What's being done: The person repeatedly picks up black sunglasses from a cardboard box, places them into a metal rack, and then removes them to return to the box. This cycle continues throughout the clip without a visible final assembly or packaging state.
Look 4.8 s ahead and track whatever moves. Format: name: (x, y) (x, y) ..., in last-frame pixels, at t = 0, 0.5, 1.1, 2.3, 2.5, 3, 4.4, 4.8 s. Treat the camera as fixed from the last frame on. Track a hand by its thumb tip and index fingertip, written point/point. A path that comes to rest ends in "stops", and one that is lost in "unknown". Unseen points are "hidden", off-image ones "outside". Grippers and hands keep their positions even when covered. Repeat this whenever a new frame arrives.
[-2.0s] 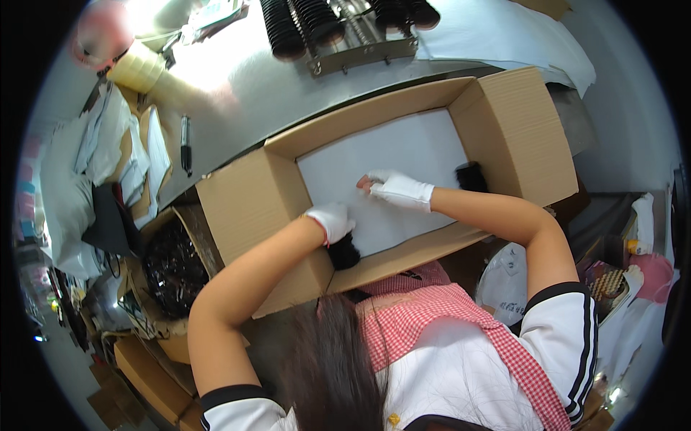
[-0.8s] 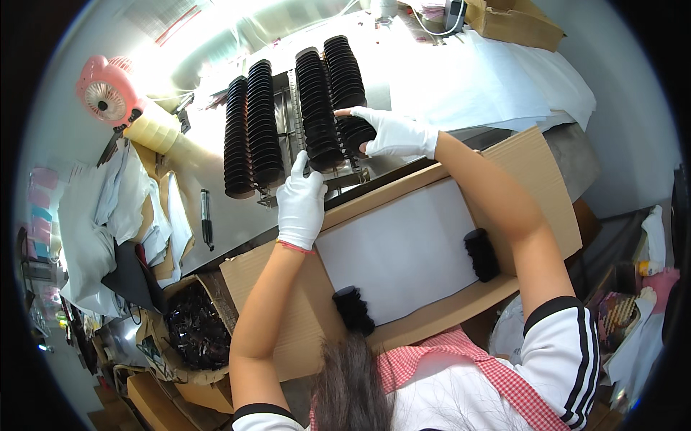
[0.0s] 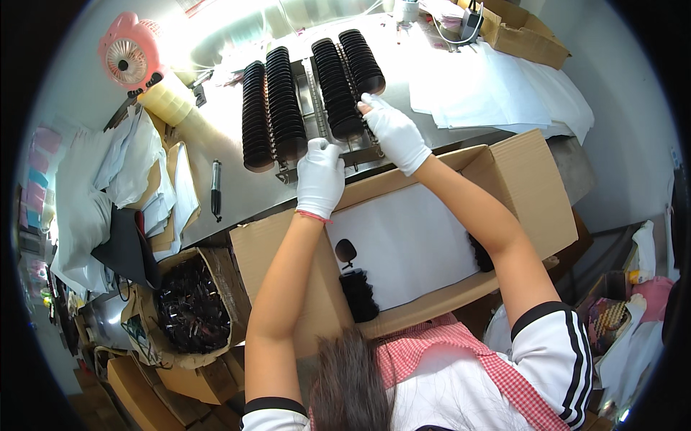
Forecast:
stack of dark lenses: (362, 62) (362, 62) (359, 58) (352, 157) (338, 158) (361, 150) (359, 133) (357, 142)
left hand: (340, 157)/(335, 151) (361, 156)/(367, 156) (362, 161)/(368, 156) (317, 144)/(339, 141) (311, 142)/(328, 138) (370, 156)/(364, 147) (329, 119)/(337, 110) (370, 147)/(362, 141)
right hand: (375, 117)/(364, 102) (381, 124)/(381, 103) (367, 95)/(355, 67) (365, 88)/(353, 88) (360, 80)/(352, 76) (355, 70)/(348, 48) (364, 136)/(346, 110) (344, 55)/(350, 41)

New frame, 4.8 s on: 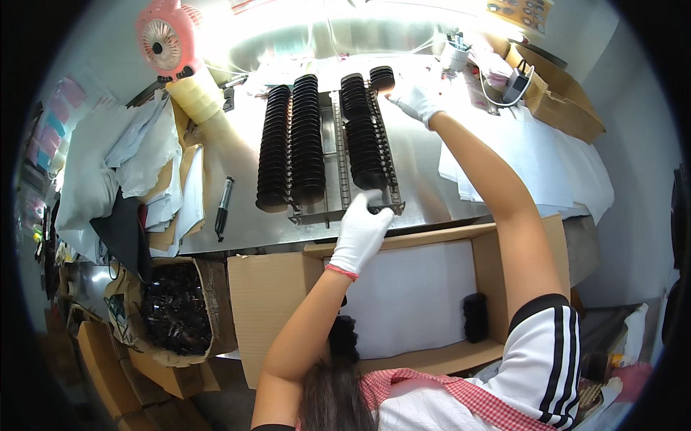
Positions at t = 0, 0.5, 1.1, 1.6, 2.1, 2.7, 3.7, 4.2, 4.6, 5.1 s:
stack of dark lenses: (376, 207) (374, 210) (382, 214) (438, 272) (471, 299) (476, 292) stops
stack of dark lenses: (362, 129) (362, 129) (362, 129) (362, 129) (362, 129) (359, 123) (368, 122) (355, 105) (372, 203) (360, 188)
left hand: (387, 209)/(381, 197) (388, 221)/(392, 210) (391, 200)/(391, 180) (418, 254)/(437, 248) (416, 273)/(419, 262) (383, 179)/(355, 144) (349, 208)/(351, 196) (365, 149)/(346, 121) (357, 133)/(351, 127) (354, 180)/(346, 183)
right hand: (383, 98)/(392, 82) (374, 90)/(369, 73) (403, 111)/(391, 96) (437, 287)/(441, 259) (482, 300)/(470, 282) (332, 237)/(328, 203) (345, 219)/(361, 177) (353, 220)/(349, 198) (355, 215)/(350, 193) (328, 206)/(360, 150)

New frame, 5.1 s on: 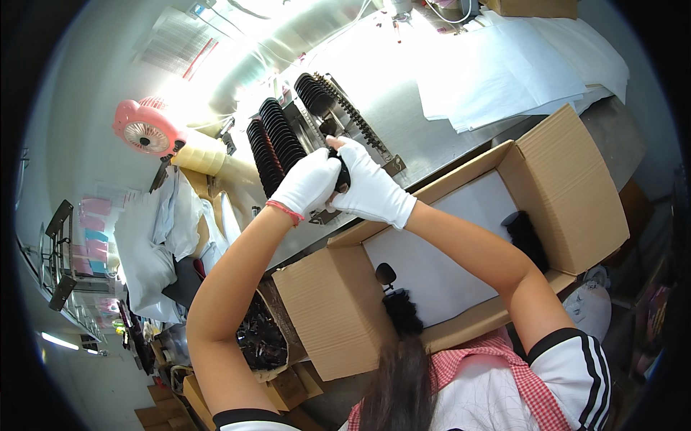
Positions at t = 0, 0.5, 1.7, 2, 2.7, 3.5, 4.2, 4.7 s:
stack of dark lenses: (339, 172) (338, 166) (344, 147) (335, 164) (345, 150) (374, 290) (306, 338) (307, 346)
left hand: (338, 166)/(336, 171) (320, 110)/(298, 93) (325, 134)/(323, 135) (308, 97)/(289, 67) (310, 94)/(302, 90) (387, 272)/(379, 231) (324, 335)/(304, 290) (290, 345)/(313, 318)
right hand: (325, 199)/(330, 139) (336, 181)/(330, 159) (333, 163)/(331, 131) (335, 180)/(328, 159) (329, 163)/(335, 130) (382, 301)/(358, 244) (273, 313)/(263, 308) (383, 263)/(376, 254)

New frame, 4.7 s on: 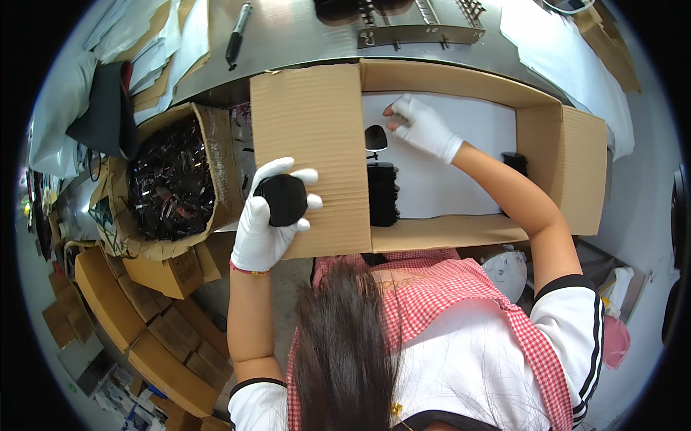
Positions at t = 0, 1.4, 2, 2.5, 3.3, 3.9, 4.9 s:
stack of dark lenses: (281, 200) (396, 153) (378, 173) (371, 181) (383, 172) stops
single dark lens: (375, 137) (424, 139) hidden hidden hidden hidden hidden
left hand: (250, 195)/(287, 160) (413, 156)/(407, 117) (393, 165)/(389, 153) (382, 157)/(377, 158) (441, 151)/(436, 138) (420, 34)/(372, 1) (398, 157)/(385, 141)
right hand: (386, 125)/(384, 112) (414, 149)/(409, 133) (265, 124)/(241, 67) outside outside outside (348, 34)/outside

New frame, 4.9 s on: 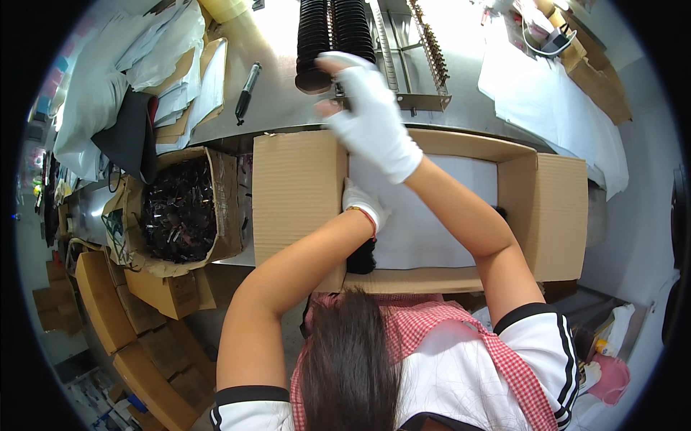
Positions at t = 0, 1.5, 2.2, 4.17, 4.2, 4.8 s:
stack of dark lenses: (352, 30) (352, 30) (350, 15) (345, 1) (346, 1) (365, 76)
left hand: (381, 212)/(372, 197) (342, 85)/(339, 79) (395, 105)/(393, 100) (395, 101)/(393, 98) (395, 100)/(394, 97) (345, 52)/(365, 52)
right hand: (321, 108)/(324, 64) (380, 90)/(360, 64) (362, 51)/(362, 27) (350, 36)/(343, 9) (350, 37)/(342, 12) (371, 82)/(358, 55)

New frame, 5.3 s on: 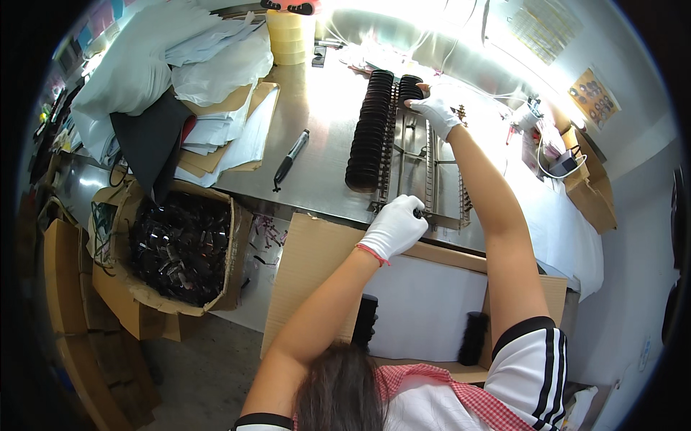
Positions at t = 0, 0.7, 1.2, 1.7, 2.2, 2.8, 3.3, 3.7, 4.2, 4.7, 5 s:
stack of dark lenses: (418, 213) (418, 213) (418, 184) (421, 206) (417, 205) (460, 262) (483, 301) (472, 325) (483, 322) (496, 317) (496, 317)
stack of dark lenses: (370, 130) (370, 130) (370, 130) (370, 130) (370, 130) (370, 130) (370, 130) (370, 130) (369, 123) (381, 124) (405, 131)
left hand: (420, 218)/(419, 207) (424, 219)/(421, 208) (409, 156)/(407, 151) (426, 216)/(427, 204) (423, 213)/(426, 200) (444, 226)/(456, 226) (472, 299)/(470, 287) (374, 201)/(381, 174) (358, 171)/(346, 141) (365, 174)/(356, 166) (382, 200)/(369, 192)
right hand: (405, 103)/(416, 85) (404, 101)/(395, 85) (427, 181)/(416, 163) (405, 85)/(402, 78) (413, 89)/(405, 75) (448, 262)/(456, 233) (481, 310)/(480, 296) (461, 312)/(470, 303) (409, 233)/(419, 214) (393, 205)/(398, 194) (367, 220)/(413, 174)

